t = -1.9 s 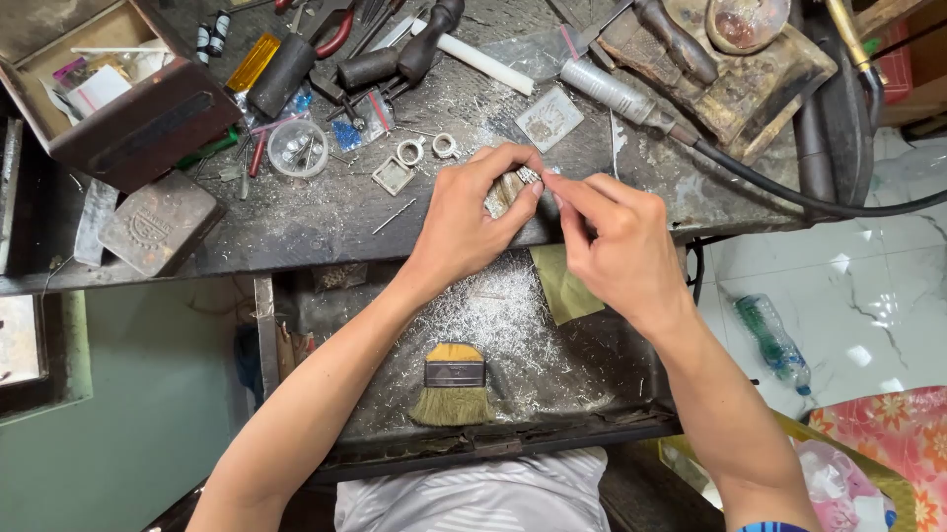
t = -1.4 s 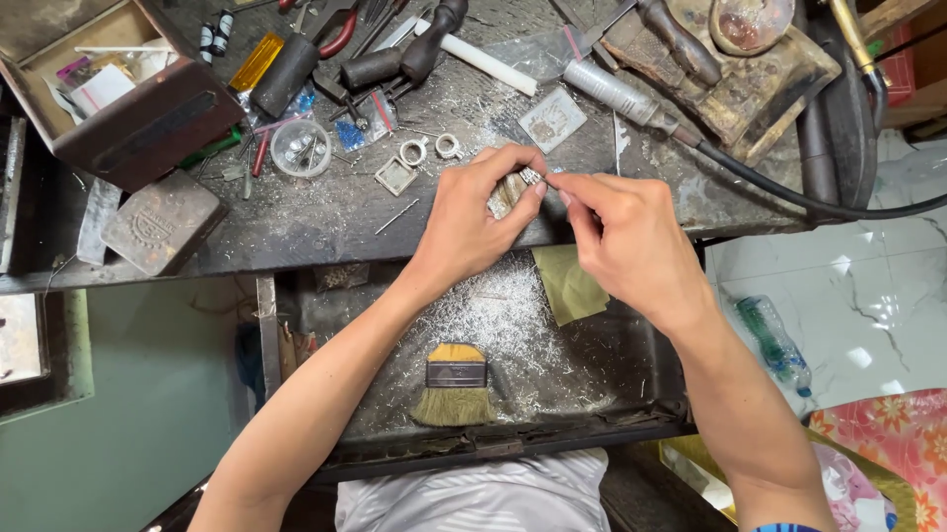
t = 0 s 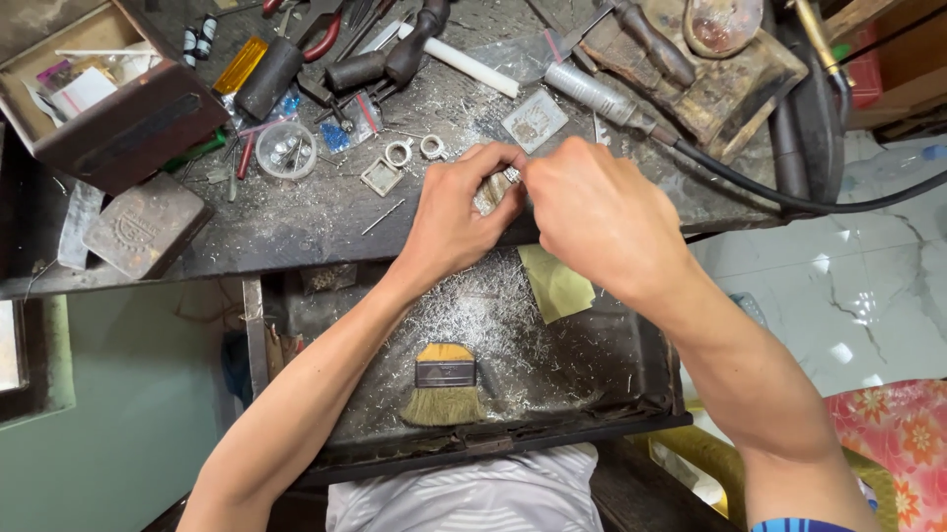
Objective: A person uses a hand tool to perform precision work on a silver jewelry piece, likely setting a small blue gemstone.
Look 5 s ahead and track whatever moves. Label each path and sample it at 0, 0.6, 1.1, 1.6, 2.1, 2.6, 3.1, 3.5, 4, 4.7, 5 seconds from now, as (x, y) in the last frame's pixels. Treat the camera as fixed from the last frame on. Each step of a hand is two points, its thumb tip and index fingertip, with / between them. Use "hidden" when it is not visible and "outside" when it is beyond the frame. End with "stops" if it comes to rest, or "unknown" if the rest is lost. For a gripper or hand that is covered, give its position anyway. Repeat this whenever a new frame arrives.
right hand: (556, 220)/(565, 211) (564, 154)/(540, 148) (555, 150)/(535, 144) (571, 171)/(549, 167) stops

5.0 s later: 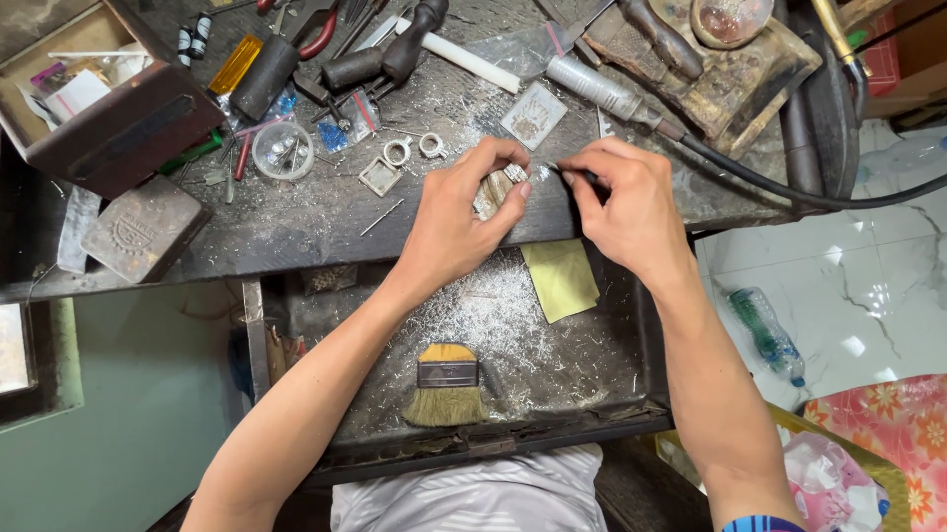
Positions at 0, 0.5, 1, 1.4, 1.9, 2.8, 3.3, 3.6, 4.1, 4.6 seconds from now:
thin red-handled pick tool: (580, 174) (561, 153) (580, 179) (578, 180) (597, 199) (574, 212) (573, 212) (573, 211) (570, 202) (570, 200)
right hand: (570, 171)/(558, 167) (553, 147)/(537, 142) (574, 173)/(552, 167) (570, 172)/(554, 171) (574, 185)/(550, 173) (556, 184)/(529, 181) (555, 187)/(528, 183) (554, 188)/(531, 187) (559, 187)/(530, 187) (562, 188)/(529, 184)

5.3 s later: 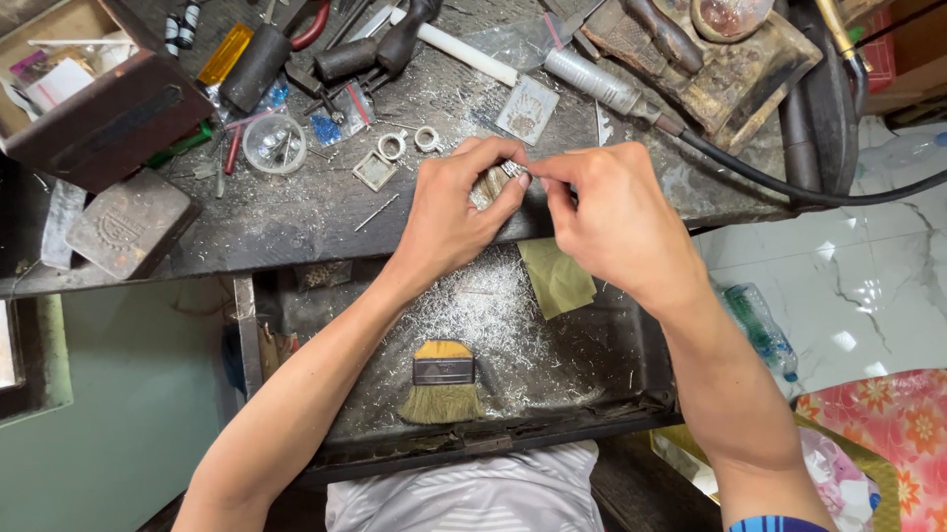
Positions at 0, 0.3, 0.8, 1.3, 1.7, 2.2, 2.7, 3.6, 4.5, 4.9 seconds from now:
silver ring: (512, 168) (510, 167) (511, 167) (511, 169) (510, 167) (510, 168) (511, 168) (511, 167) (499, 157) (439, 175)
thin red-handled pick tool: (559, 185) hidden hidden hidden hidden hidden hidden hidden (614, 199) (609, 194)
left hand: (521, 179)/(530, 164) (517, 178)/(531, 163) (522, 177)/(529, 162) (523, 176)/(530, 163) (523, 176)/(531, 160) (523, 178)/(532, 159) (520, 179)/(531, 162) (521, 183)/(531, 161) (501, 170)/(501, 134) (437, 184)/(439, 173)
right hand: (549, 178)/(542, 207) (572, 194)/(573, 212) (554, 179)/(550, 205) (551, 179)/(536, 193) (549, 180)/(523, 185) (556, 175)/(525, 174) (559, 178)/(538, 193) (555, 171)/(539, 178) (567, 187)/(555, 174) (573, 191)/(544, 181)

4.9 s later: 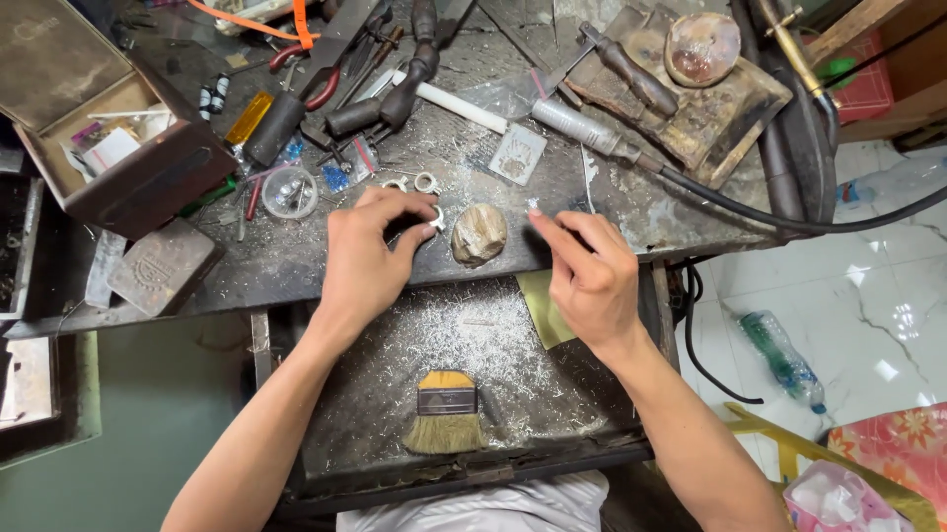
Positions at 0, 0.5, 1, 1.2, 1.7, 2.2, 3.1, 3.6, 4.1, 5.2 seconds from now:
thin red-handled pick tool: (570, 236) (518, 240) stops
small zip bag of blue gemstones: (349, 167) (349, 167) (349, 167) (349, 167) (349, 167) (348, 169) (385, 152) (533, 173) (543, 183) (543, 189)
left hand: (433, 227)/(433, 218) (487, 270)/(489, 261) (504, 322)/(515, 302) (417, 253)/(515, 232) (490, 231)/(524, 222) (393, 234)/(411, 272) (376, 190)/(331, 131) (522, 187)/(523, 163) (531, 193)/(526, 186) (541, 201)/(523, 200)
right hand: (560, 229)/(531, 221) (543, 244)/(522, 226) (596, 294)/(492, 255) (457, 380)/(415, 296) (577, 282)/(566, 155) (370, 163)/(372, 135) (402, 151)/(401, 147) (547, 192)/(554, 177) (554, 199)/(559, 184) (555, 199)/(556, 191)

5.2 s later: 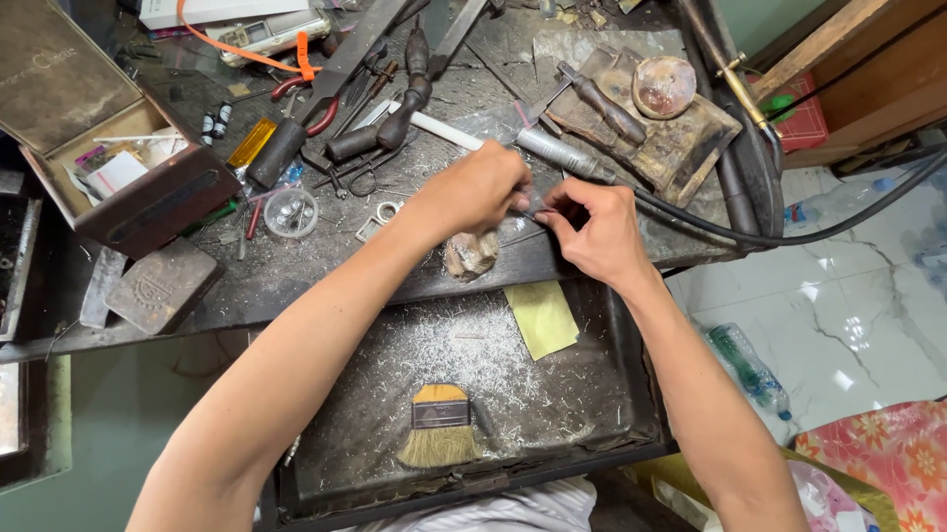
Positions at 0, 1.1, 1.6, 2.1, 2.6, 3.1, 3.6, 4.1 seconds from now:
small zip bag of blue gemstones: (531, 204) (532, 206) (533, 206) (534, 206) (534, 204) (521, 185) (512, 175) (502, 176)
left hand: (530, 214)/(513, 214) (523, 216)/(507, 210) (529, 204)/(513, 196) (539, 203)/(518, 195) (534, 199)/(514, 198) (505, 201)/(508, 177) (523, 174)/(522, 159) (514, 160)/(510, 147)
right hand: (543, 213)/(544, 205) (545, 213)/(553, 201) (546, 215)/(555, 204) (546, 215)/(557, 205) (547, 211)/(556, 203) (544, 190)/(557, 173) (534, 172)/(545, 142) (526, 168)/(535, 136)

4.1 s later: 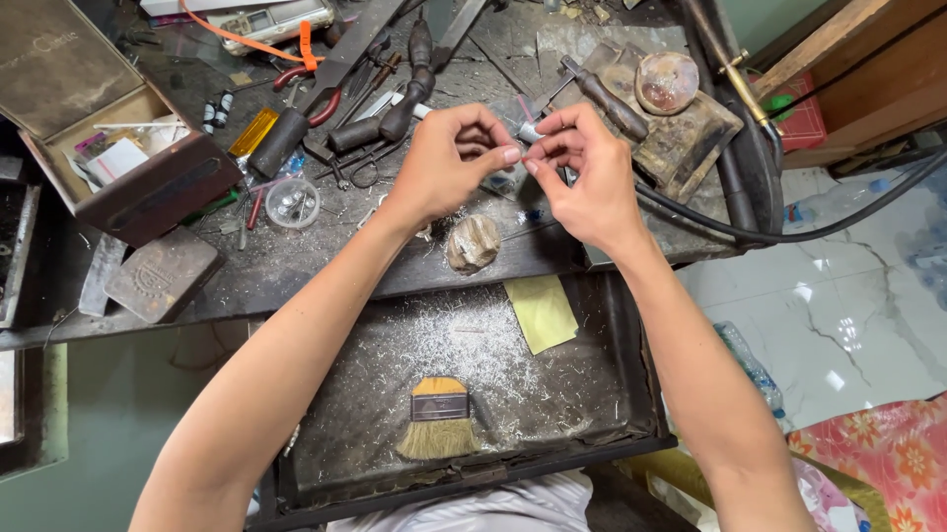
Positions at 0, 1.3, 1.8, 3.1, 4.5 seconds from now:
silver ring: hidden (423, 227) (423, 227) (433, 226) (493, 211)
thin red-handled pick tool: (536, 229) (544, 228) (548, 226) (544, 194) (584, 238)
small zip bag of blue gemstones: (506, 168) (467, 137) stops
left hand: (518, 153)/(514, 140) (425, 139)/(423, 124) (403, 186)/(407, 172) (428, 230)/(432, 193) (484, 215)/(505, 204)
right hand: (530, 162)/(540, 129) (553, 225)/(543, 229) (550, 213)/(543, 215) (541, 184)/(525, 180) (574, 234)/(552, 223)

